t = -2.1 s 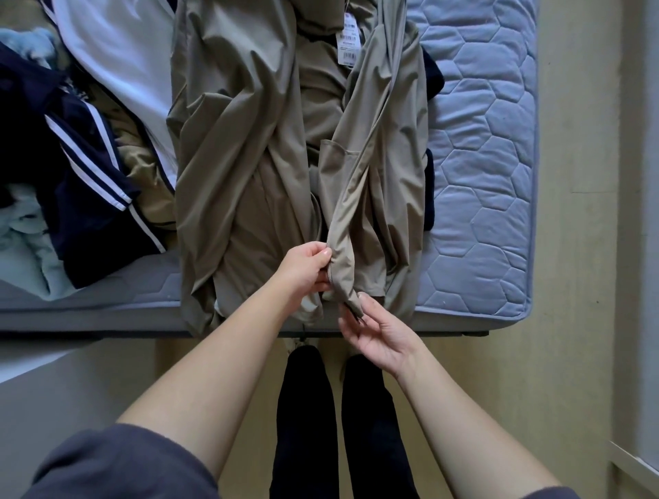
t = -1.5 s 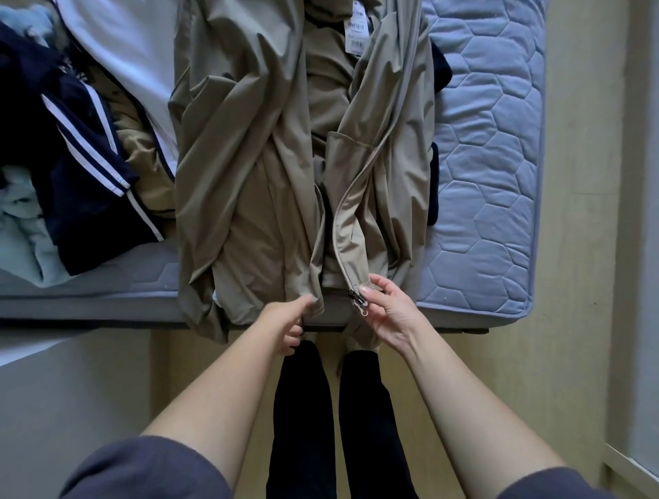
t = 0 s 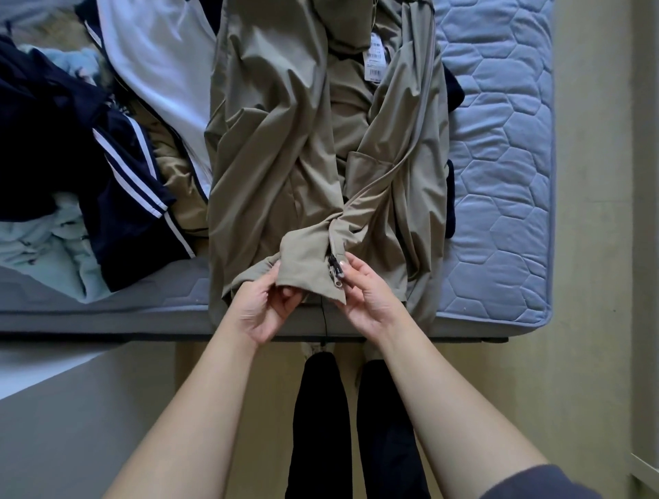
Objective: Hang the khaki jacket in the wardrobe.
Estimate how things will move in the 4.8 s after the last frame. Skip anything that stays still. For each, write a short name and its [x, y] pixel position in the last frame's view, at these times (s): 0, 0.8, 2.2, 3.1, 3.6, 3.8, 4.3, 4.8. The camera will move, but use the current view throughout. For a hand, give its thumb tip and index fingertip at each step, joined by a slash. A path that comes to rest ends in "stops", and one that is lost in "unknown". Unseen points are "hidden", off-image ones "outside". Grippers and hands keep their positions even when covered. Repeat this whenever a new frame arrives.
khaki zip jacket: [332, 159] [333, 165] [335, 171] [333, 171] [331, 176] [330, 174] [330, 168] [331, 154]
left hand: [283, 256]/[292, 256] [362, 260]/[367, 254] [376, 275]/[374, 286] [353, 266]/[345, 284] [362, 293]/[356, 312] [358, 287]/[347, 316] [370, 253]/[345, 265] [360, 268]/[340, 273]
right hand: [334, 265]/[333, 253] [380, 282]/[386, 264] [394, 279]/[402, 273] [389, 270]/[391, 269] [397, 230]/[405, 234] [393, 227]/[402, 232] [385, 208]/[393, 214] [383, 205]/[399, 211]

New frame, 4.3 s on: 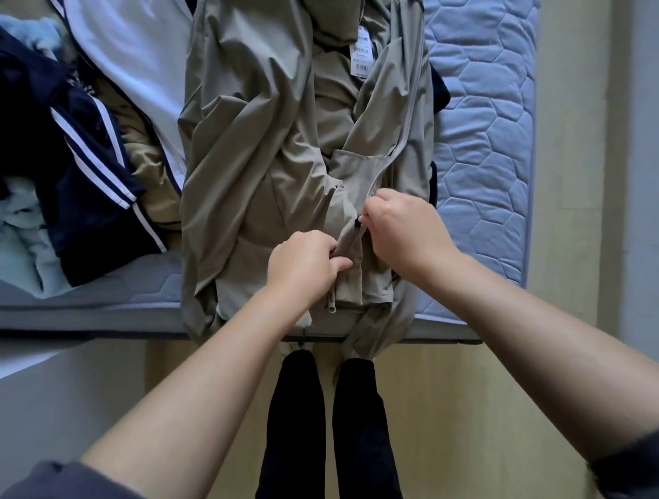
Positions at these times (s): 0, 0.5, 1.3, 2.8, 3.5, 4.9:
khaki zip jacket: [311, 165] [313, 151] [314, 134] [355, 163] [334, 182] hidden
left hand: [350, 254]/[323, 267] [339, 270]/[319, 274] [358, 202]/[344, 205] [363, 131]/[363, 135] [380, 100]/[376, 109] unknown
right hand: [367, 209]/[375, 216] [365, 206]/[381, 213] [381, 162]/[392, 173] [403, 167]/[422, 172] [375, 124]/[366, 132] unknown

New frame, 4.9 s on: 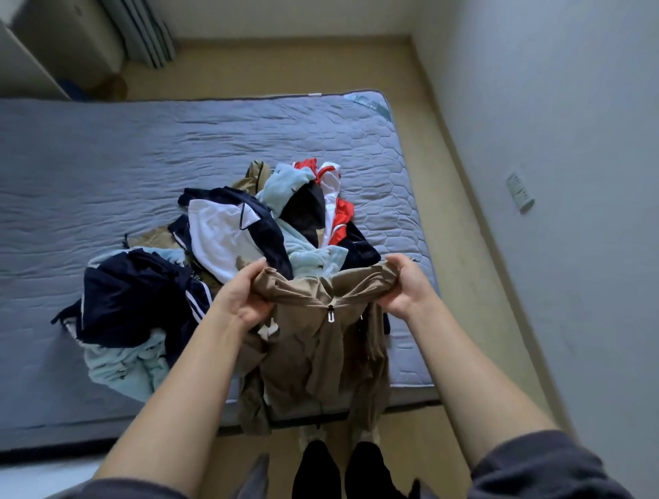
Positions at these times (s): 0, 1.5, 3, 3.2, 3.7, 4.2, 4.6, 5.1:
khaki zip jacket: [319, 334] outside hidden hidden hidden hidden hidden hidden
right hand: [382, 255]/[381, 262] outside unknown

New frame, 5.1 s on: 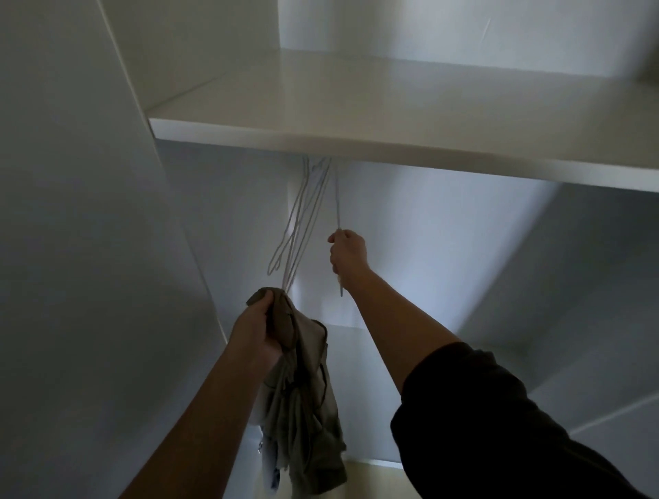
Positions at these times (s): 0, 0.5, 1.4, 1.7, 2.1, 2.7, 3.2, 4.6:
khaki zip jacket: [301, 396] [318, 408] outside outside outside outside outside outside
white wire hanger: [339, 221] [409, 239] [624, 414] outside outside outside outside outside
left hand: [268, 296]/[287, 298] [323, 298]/[332, 306] [480, 441]/[504, 465] outside outside outside [521, 317]/[499, 301] outside
right hand: [340, 233]/[327, 241] [409, 264]/[398, 269] outside outside outside outside outside outside

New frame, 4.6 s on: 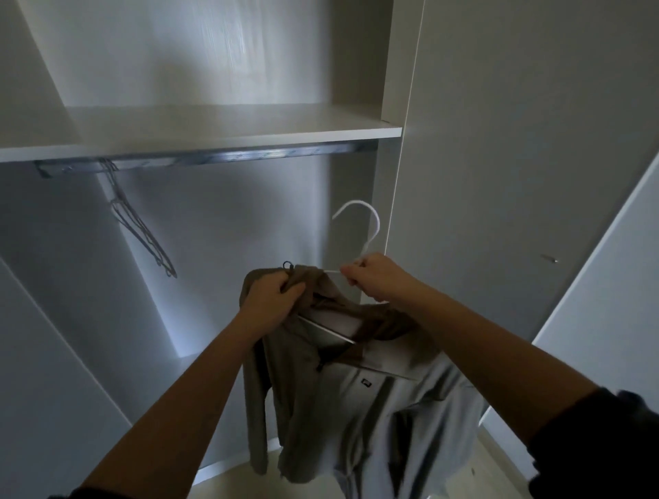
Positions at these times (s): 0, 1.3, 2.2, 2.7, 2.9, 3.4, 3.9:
khaki zip jacket: [355, 391] [353, 353] [315, 254] [308, 249] [306, 250] [301, 258] [295, 260]
white wire hanger: [345, 293] [344, 262] [313, 194] [307, 194] [306, 195] [303, 191] [303, 191]
left hand: [302, 282]/[299, 292] [316, 318]/[319, 326] [290, 237]/[291, 241] [283, 234]/[285, 238] [282, 237]/[284, 240] [278, 249]/[282, 253] [279, 253]/[286, 257]
right hand: [342, 266]/[353, 284] [345, 245]/[347, 253] [321, 176]/[318, 182] [313, 182]/[311, 184] [316, 181]/[315, 183] [290, 246]/[285, 245] [281, 249]/[280, 249]

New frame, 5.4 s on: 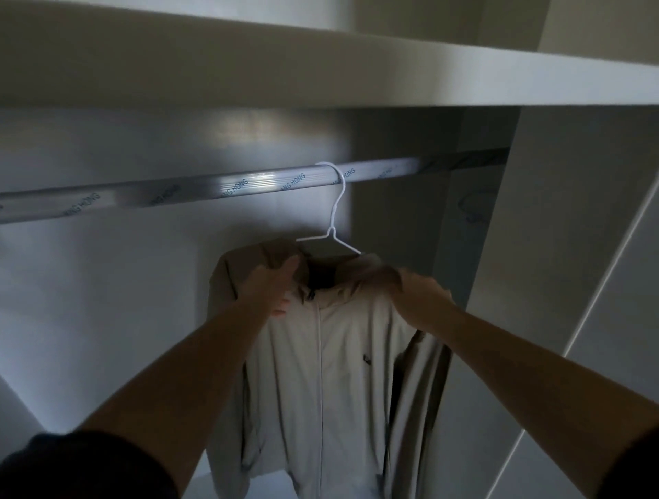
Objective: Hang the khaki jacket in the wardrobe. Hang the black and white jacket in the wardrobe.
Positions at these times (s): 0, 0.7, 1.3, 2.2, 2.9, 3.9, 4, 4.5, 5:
khaki zip jacket: [324, 376] [338, 363] [328, 386] [351, 392] [374, 431] hidden hidden hidden hidden
left hand: [298, 257]/[294, 283] [270, 238]/[274, 241] [254, 259]/[239, 251] [350, 319]/[350, 290] [385, 355]/[405, 326] unknown
right hand: [389, 280]/[394, 274] [353, 300]/[347, 289] [360, 311]/[351, 291] [383, 378]/[388, 382] [484, 477]/[470, 484] unknown

